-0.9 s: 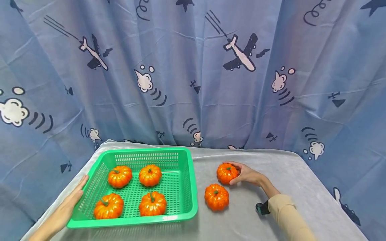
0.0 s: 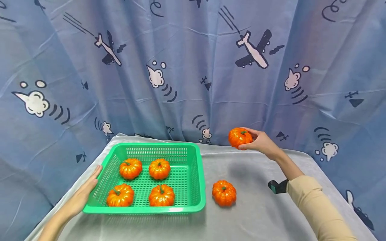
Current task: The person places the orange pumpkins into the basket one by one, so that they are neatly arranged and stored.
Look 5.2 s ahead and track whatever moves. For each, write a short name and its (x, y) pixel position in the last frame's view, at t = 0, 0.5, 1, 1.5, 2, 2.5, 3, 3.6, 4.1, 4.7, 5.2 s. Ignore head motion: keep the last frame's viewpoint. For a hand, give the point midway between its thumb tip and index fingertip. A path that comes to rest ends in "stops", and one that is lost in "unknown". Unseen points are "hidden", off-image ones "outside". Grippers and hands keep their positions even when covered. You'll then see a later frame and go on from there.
small orange pumpkin: (240, 138) (207, 130) (182, 146) (178, 163) (181, 173) stops
right hand: (246, 138) (212, 130) (187, 146) (183, 164) (188, 174) (188, 175) (189, 174) (190, 158) (231, 173) (248, 197) (232, 193)

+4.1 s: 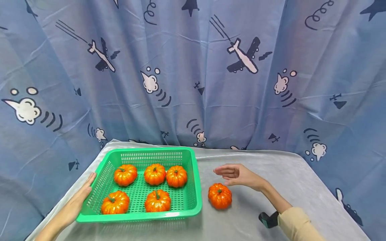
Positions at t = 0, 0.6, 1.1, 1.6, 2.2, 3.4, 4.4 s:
small orange pumpkin: (220, 196) (220, 196) (220, 196) (215, 193) (217, 160) (180, 187) hidden
right hand: (226, 175) (243, 198) (228, 195) (222, 191) (223, 160) (186, 186) unknown

